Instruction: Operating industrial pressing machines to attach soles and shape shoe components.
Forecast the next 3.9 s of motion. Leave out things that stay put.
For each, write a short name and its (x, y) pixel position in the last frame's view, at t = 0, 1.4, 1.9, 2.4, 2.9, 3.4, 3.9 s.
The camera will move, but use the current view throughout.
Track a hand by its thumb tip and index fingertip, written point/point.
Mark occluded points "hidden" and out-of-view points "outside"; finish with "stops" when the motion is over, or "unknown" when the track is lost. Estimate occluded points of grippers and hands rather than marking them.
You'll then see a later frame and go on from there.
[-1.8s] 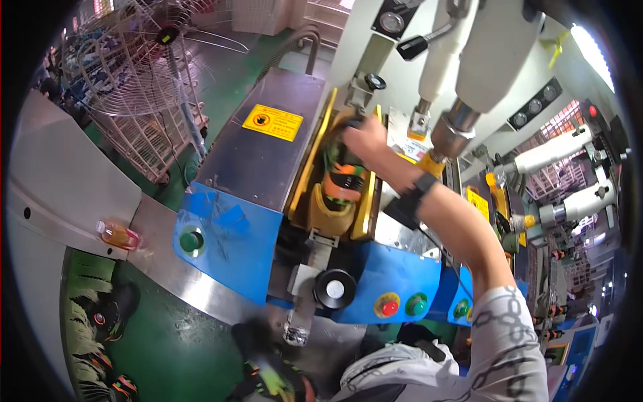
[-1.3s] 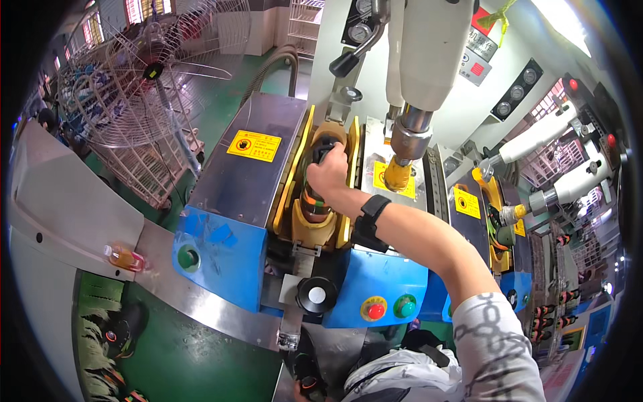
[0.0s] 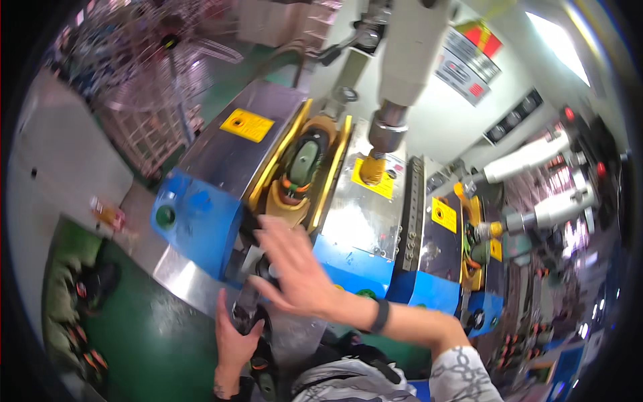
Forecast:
black and green sneaker: (263, 367) outside outside hidden hidden hidden hidden
black and green sneaker: (92, 364) (92, 364) (137, 397) outside (481, 320) (499, 319) (498, 264)
black and green sneaker: (475, 246) (475, 246) (475, 246) (475, 246) (475, 246) (471, 242) (472, 342)
left hand: (263, 328)/(222, 295) outside outside outside/(257, 399) (464, 337)/(448, 303) (469, 239)/(473, 234) (465, 387)/(452, 354)
right hand: (262, 281)/(269, 235) (122, 387)/(99, 366) (139, 385)/(134, 375) outside (479, 358)/(481, 342) (503, 349)/(503, 336) (503, 265)/(498, 256)

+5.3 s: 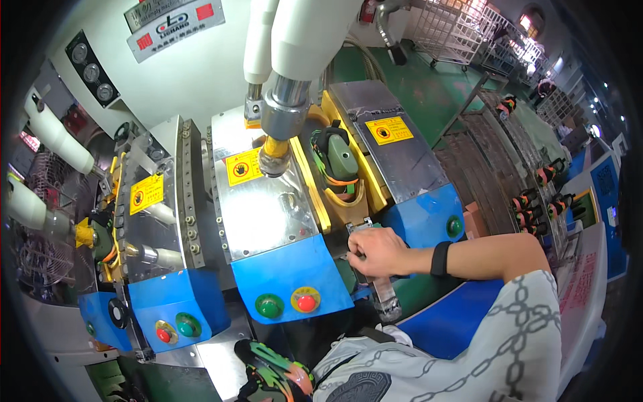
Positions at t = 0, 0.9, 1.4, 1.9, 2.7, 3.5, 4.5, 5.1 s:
black and green sneaker: (276, 370) outside outside outside outside hidden hidden hidden
black and green sneaker: (142, 395) (142, 395) (142, 395) (142, 395) hidden hidden (139, 386) outside
left hand: outside/(259, 401) outside outside outside outside outside outside outside
right hand: (352, 259)/(358, 252) (271, 386)/(254, 372) outside/(269, 399) outside outside unknown

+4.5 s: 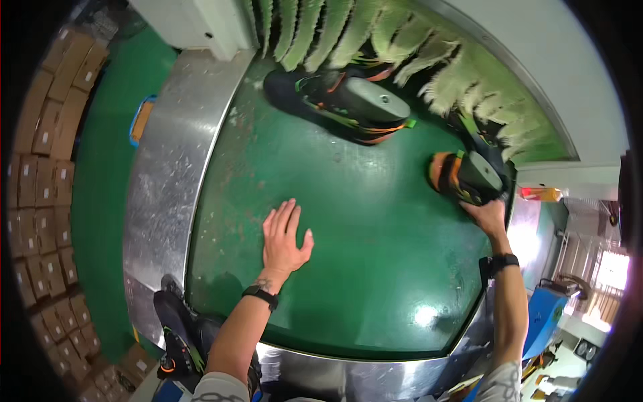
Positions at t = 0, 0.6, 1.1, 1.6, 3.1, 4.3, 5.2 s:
black and green sneaker: hidden hidden (544, 395) (548, 355) (450, 380) (467, 395) outside
black and green sneaker: (468, 177) outside outside outside (536, 335) (551, 352) (551, 352)
left hand: (301, 233)/(289, 208) outside outside (540, 342)/(546, 327) (413, 398)/(420, 369) (420, 398)/(442, 370) (281, 391)/(268, 379)
right hand: (461, 206)/(475, 184) outside outside outside (546, 332)/(541, 338) outside outside

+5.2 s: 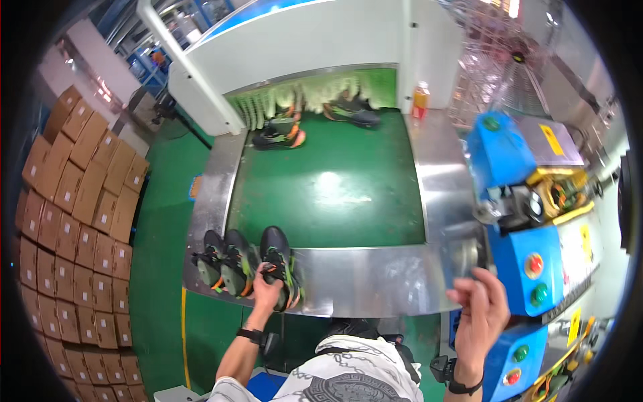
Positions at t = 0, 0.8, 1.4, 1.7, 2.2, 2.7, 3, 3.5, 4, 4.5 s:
black and green sneaker: (278, 265) (267, 244) hidden hidden hidden hidden hidden hidden hidden hidden
black and green sneaker: hidden hidden hidden hidden hidden hidden (521, 394) (429, 353) (428, 337) (425, 316)
black and green sneaker: (278, 135) (277, 144) (329, 204) (436, 309) outside outside hidden (555, 372) stops
left hand: (280, 281)/(271, 265) (283, 290)/(274, 273) (325, 229)/(337, 208) (410, 308)/(424, 288) (552, 385)/(560, 363) unknown
right hand: (456, 304)/(451, 290) (285, 144)/(296, 135) (329, 278)/(360, 241) (422, 367)/(450, 340) outside unknown

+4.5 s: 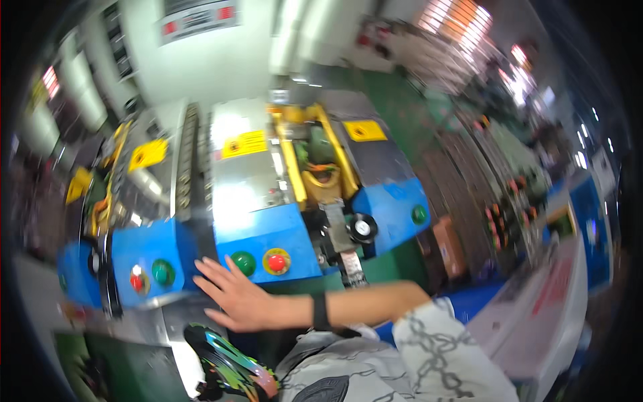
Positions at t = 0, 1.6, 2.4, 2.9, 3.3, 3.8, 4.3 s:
black and green sneaker: (105, 370) (105, 370) (105, 370) (105, 370) (105, 370) (120, 383) outside
left hand: outside/(219, 401) outside outside outside outside outside outside

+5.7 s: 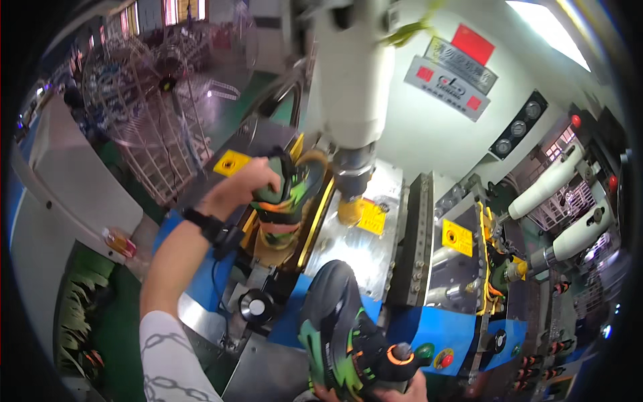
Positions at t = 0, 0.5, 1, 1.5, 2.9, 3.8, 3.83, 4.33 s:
black and green sneaker: (287, 193) (154, 321) (228, 376) (243, 380) outside outside outside hidden
black and green sneaker: (352, 337) (296, 207) (292, 206) (280, 204) stops
black and green sneaker: (88, 364) (88, 364) (88, 364) (88, 364) (88, 364) (121, 385) (128, 387) outside
left hand: (277, 192)/(286, 179) (157, 375)/(150, 365) outside/(223, 401) outside/(232, 382) outside outside outside outside
right hand: (379, 390)/(386, 364) (312, 194)/(311, 199) (297, 201)/(310, 195) (269, 269)/(291, 235) outside (124, 383)/(128, 371) (133, 387)/(139, 375) outside

